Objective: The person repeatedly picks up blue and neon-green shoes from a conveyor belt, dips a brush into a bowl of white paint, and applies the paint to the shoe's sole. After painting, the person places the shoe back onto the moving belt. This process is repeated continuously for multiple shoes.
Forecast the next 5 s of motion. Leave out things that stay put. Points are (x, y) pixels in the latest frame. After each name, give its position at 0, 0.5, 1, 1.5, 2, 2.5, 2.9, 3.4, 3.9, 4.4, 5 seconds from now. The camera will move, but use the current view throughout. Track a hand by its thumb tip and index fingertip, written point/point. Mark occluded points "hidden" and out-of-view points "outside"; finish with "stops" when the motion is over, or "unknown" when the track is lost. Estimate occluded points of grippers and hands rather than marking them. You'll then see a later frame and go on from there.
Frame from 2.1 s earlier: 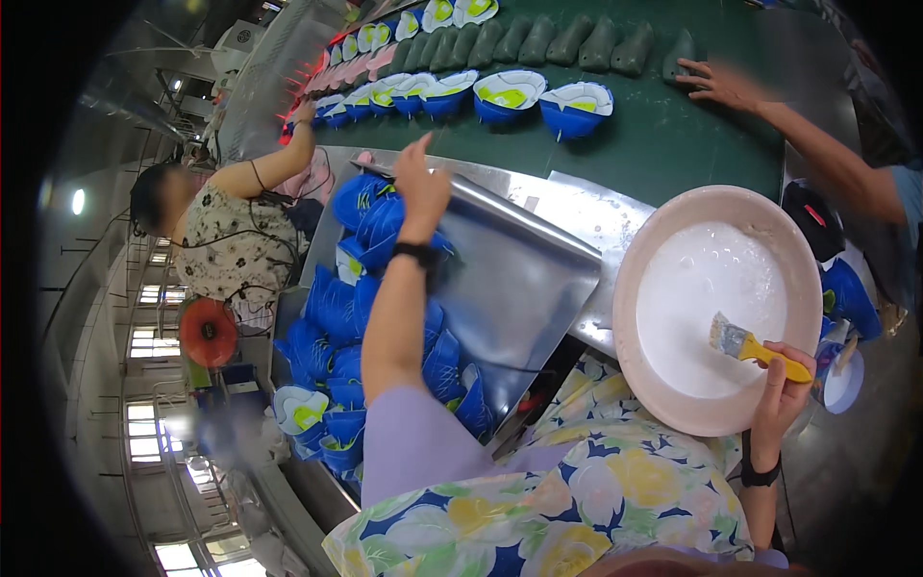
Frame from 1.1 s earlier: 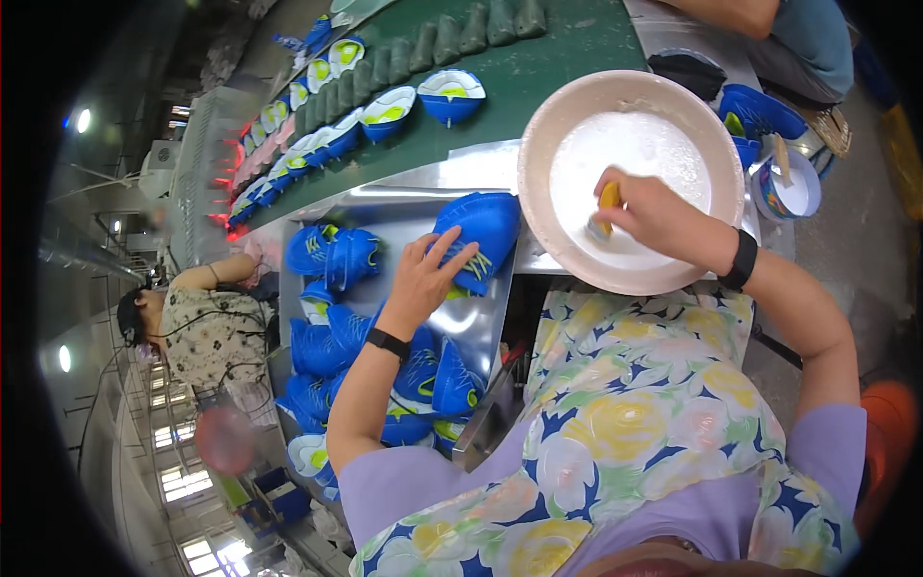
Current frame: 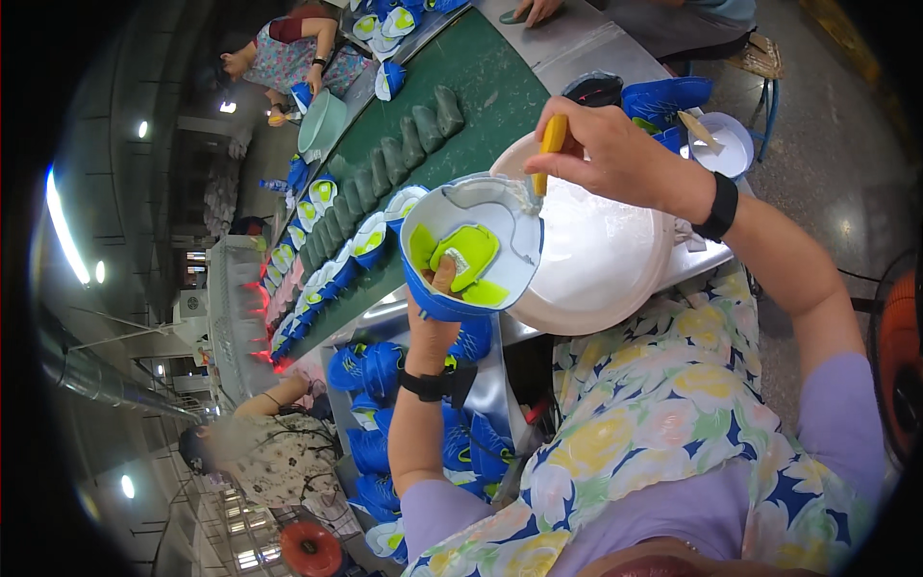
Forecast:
yellow-handled brush: (545, 159) (549, 209) (505, 240) (528, 197) (588, 200) (625, 224) (625, 215) (613, 222) (619, 224) (621, 219) (542, 276)
blue and neon-green shoe: (470, 248) (472, 227) (521, 301) (514, 276) (398, 222) (446, 195) (416, 228) (453, 198) (451, 183) (395, 210) (395, 210)
blue and neon-green shoe: (470, 338) (470, 338) (470, 338) (470, 338) (470, 338) (470, 338) (470, 338) (470, 338) (470, 338) (470, 338) (424, 310)
left hand: (449, 259)/(442, 235) (452, 251)/(427, 233) (489, 284)/(508, 257) (485, 266)/(482, 237) (387, 237)/(388, 226) (442, 226)/(430, 218) (418, 239)/(405, 233) (441, 209)/(439, 217) (435, 191)/(445, 191) (396, 277)/(390, 251) (412, 320)/(406, 303)
right hand: (533, 173)/(549, 145) (536, 195)/(557, 190) (521, 257)/(513, 228) (538, 212)/(534, 190) (605, 199)/(603, 178) (644, 226)/(641, 208) (643, 212)/(640, 196) (628, 215)/(626, 204) (634, 222)/(632, 207) (638, 213)/(635, 198) (547, 290)/(547, 272)

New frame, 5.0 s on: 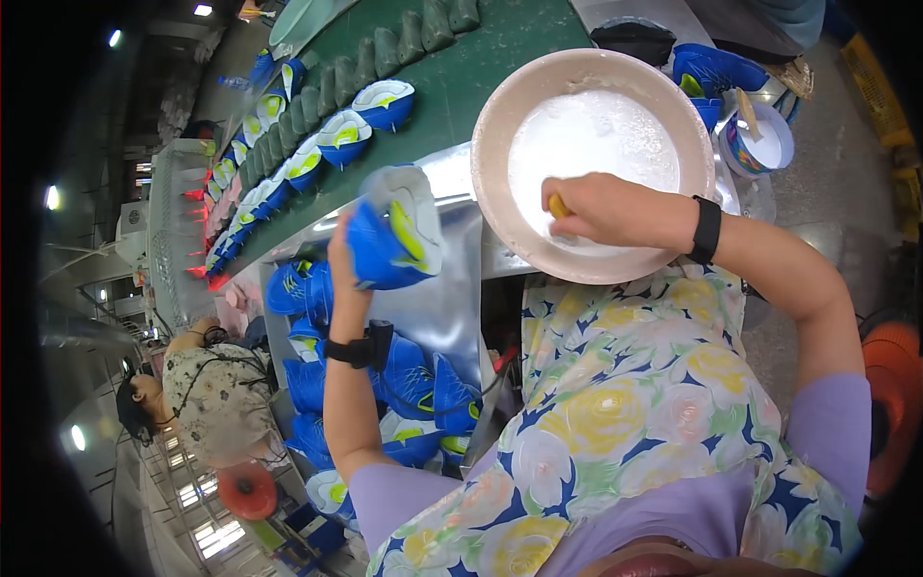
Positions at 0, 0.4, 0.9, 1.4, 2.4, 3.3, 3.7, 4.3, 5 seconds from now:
yellow-handled brush: (557, 208) (616, 106) (622, 124) (637, 123) (645, 132) (628, 114) (656, 186) (635, 192) (627, 155)
blue and neon-green shoe: (394, 228) (461, 208) (493, 165) (479, 155) (514, 216) (407, 122) (376, 118) stops
blue and neon-green shoe: (329, 291) (329, 291) (329, 291) (329, 291) (329, 291) (329, 291) (329, 291) (315, 285) (380, 287)
blue and neon-green shoe: hidden hidden hidden hidden hidden hidden hidden (323, 285) (389, 290)
left hand: (376, 239)/(372, 217) (416, 205)/(420, 179) (438, 187)/(429, 154) (444, 166)/(436, 141) (460, 180)/(485, 163) (389, 143)/(395, 132) (362, 151)/(340, 141) (334, 290)/(318, 288) (390, 288)/(377, 266)
right hand: (561, 225)/(562, 205) (621, 112)/(621, 85) (614, 107)/(636, 103) (637, 118)/(644, 104) (629, 149)/(634, 126) (643, 105)/(652, 97) (676, 179)/(679, 164) (653, 183)/(653, 170) (638, 143)/(640, 133)

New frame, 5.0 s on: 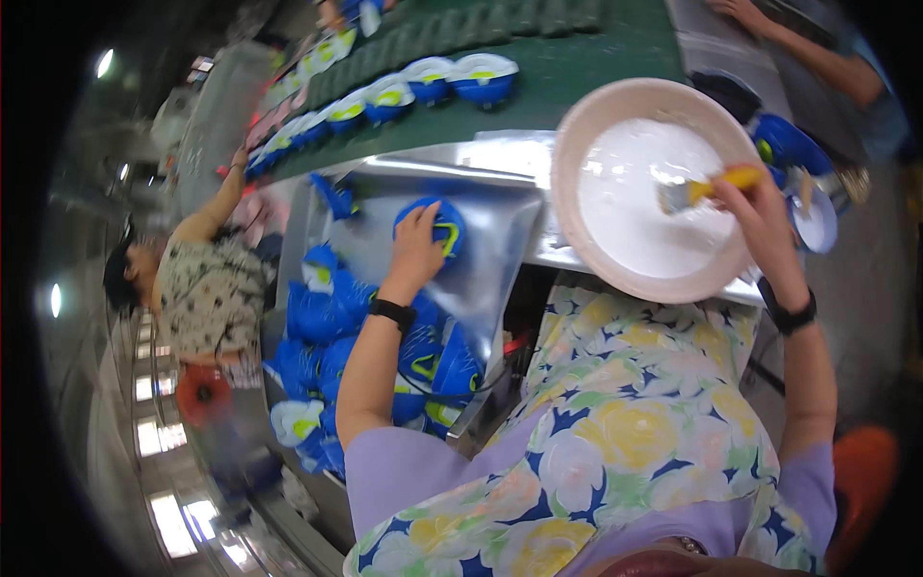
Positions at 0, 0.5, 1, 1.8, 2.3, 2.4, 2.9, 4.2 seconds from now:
yellow-handled brush: (705, 189) (634, 224) (710, 135) (694, 173) (676, 152) (693, 151) (697, 170) (699, 201)
blue and neon-green shoe: (430, 231) (339, 212) (563, 168) (596, 134) (605, 200) (599, 193) (599, 180) (491, 64)
left hand: (438, 236)/(434, 210) (320, 213)/(321, 195) (526, 139)/(537, 118) (567, 131)/(558, 90) (556, 160)/(604, 175) (547, 154)/(586, 160) (549, 141)/(576, 127) (422, 239)/(430, 207)
right hand: (719, 182)/(721, 175) (638, 240)/(638, 223) (711, 141)/(720, 120) (700, 164)/(707, 163) (672, 177)/(678, 151) (685, 163)/(691, 141) (699, 185)/(700, 168) (714, 205)/(715, 191)

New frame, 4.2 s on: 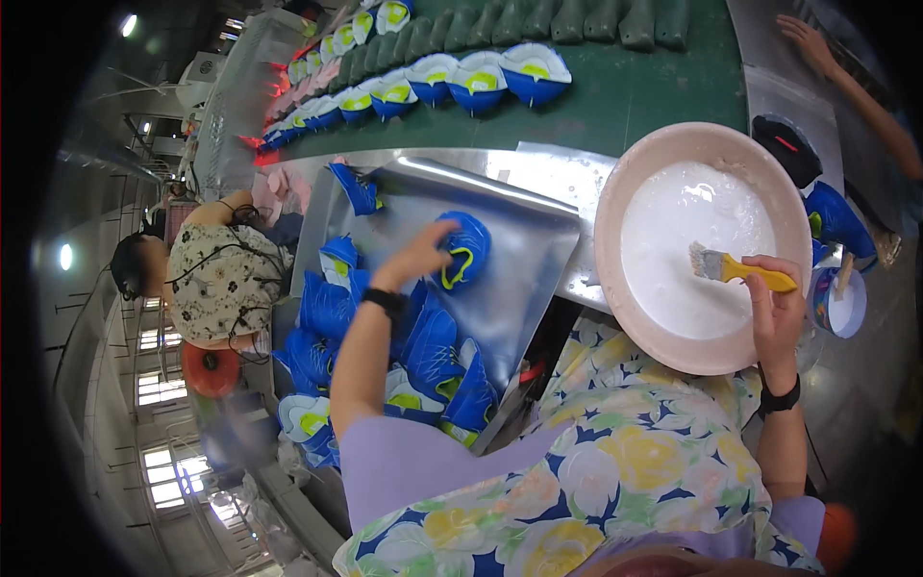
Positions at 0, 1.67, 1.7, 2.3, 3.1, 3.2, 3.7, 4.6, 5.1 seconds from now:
yellow-handled brush: (738, 270) (757, 273) (760, 272) (760, 258) (778, 264) (763, 277) (739, 298) (726, 294) (733, 289)
blue and neon-green shoe: (461, 251) (674, 203) (666, 196) (654, 275) (580, 139) (566, 114) (518, 66) stops
blue and neon-green shoe: (355, 189) (355, 189) (355, 189) (355, 189) (355, 189) (355, 189) (355, 189) (321, 225) (446, 265)
left hand: (442, 251)/(453, 218) (606, 181)/(598, 126) (601, 174)/(594, 123) (593, 202)/(644, 217) (546, 130)/(553, 123) (541, 113)/(543, 107) (500, 97)/(493, 84) (342, 228)/(332, 244) (441, 256)/(451, 257)
right hand: (753, 278)/(757, 263) (773, 264)/(772, 260) (774, 266)/(775, 259) (748, 279)/(764, 256) (773, 283)/(788, 267) (764, 293)/(779, 280) (756, 315)/(765, 303) (750, 307)/(750, 292) (754, 300)/(757, 283)

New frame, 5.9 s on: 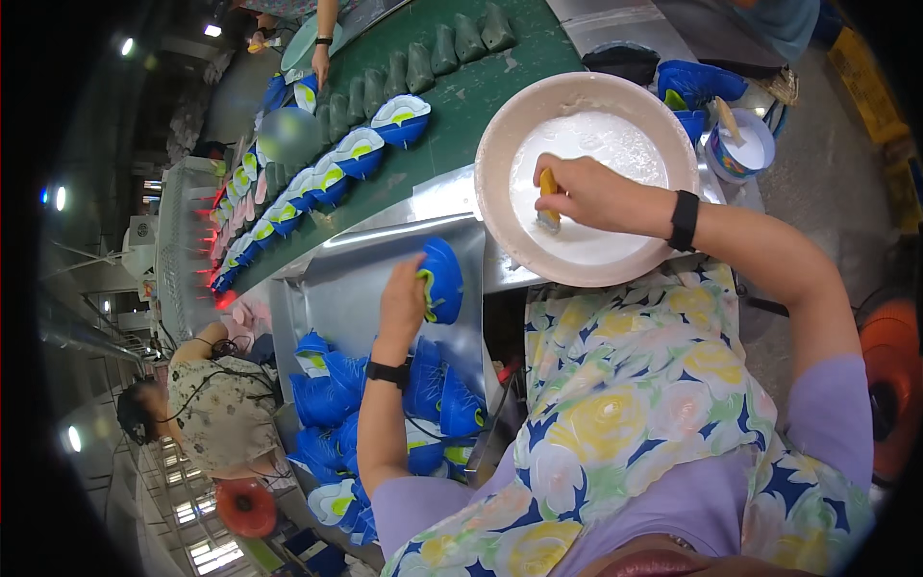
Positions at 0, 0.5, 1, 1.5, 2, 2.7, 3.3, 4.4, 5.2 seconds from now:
yellow-handled brush: (548, 199) (594, 129) (601, 134) (610, 133) (587, 144) (606, 124) (645, 181) (661, 175) (590, 202)
blue and neon-green shoe: (440, 280) (476, 224) (500, 163) (498, 179) (536, 215) (548, 194) (434, 111) stops
blue and neon-green shoe: hidden hidden hidden hidden hidden hidden hidden (416, 308) (436, 280)
blue and neon-green shoe: hidden hidden hidden hidden hidden hidden hidden (427, 322) (471, 263)
left hand: (420, 276)/(421, 253) (420, 215)/(431, 197) (423, 196)/(424, 167) (425, 184)/(440, 169) (474, 200)/(503, 187) (467, 177)/(491, 160) (423, 134)/(411, 121) (416, 301)/(408, 271) (407, 296)/(414, 266)
right hand: (547, 202)/(551, 184) (596, 137)/(596, 112) (594, 117)/(615, 117) (616, 134)/(619, 115) (585, 157)/(587, 136) (608, 146)/(613, 122) (661, 173)/(664, 164) (674, 167)/(676, 157) (595, 220)/(592, 201)

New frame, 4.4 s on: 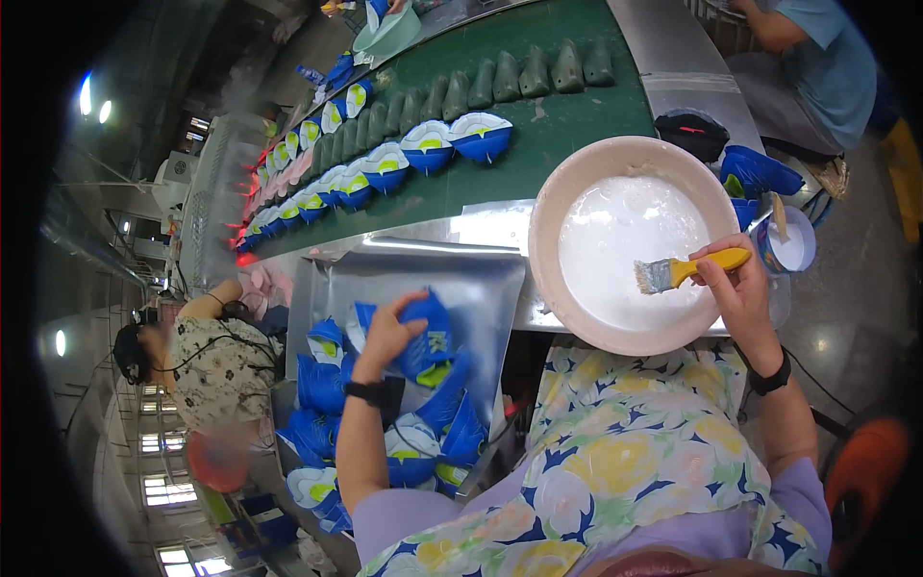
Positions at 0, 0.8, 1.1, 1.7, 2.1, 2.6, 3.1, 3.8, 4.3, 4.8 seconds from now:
yellow-handled brush: (689, 268) (612, 279) (677, 230) (675, 217) (684, 226) (651, 240) (669, 229) (691, 261) (690, 264) (623, 284)
blue and neon-green shoe: (423, 335) (447, 317) (395, 287) (583, 240) (578, 230) (601, 293) (613, 280) (521, 134) (509, 129) (509, 129)
blue and neon-green shoe: (430, 351) (484, 305) stops
left hand: (424, 326)/(423, 295) (416, 321)/(429, 294) (363, 281)/(368, 258) (511, 230)/(507, 196) (517, 224)/(509, 187) (553, 255)/(579, 244) (532, 232)/(555, 215) (502, 151)/(499, 139) (485, 166)/(482, 149) (467, 303)/(471, 276)
right hand: (705, 264)/(710, 252) (612, 298)/(615, 278) (673, 240)/(679, 219) (673, 205)/(691, 202) (685, 223)/(694, 209) (643, 266)/(650, 242) (675, 245)/(676, 226) (704, 266)/(710, 250) (704, 265)/(707, 252) (626, 289)/(631, 273)

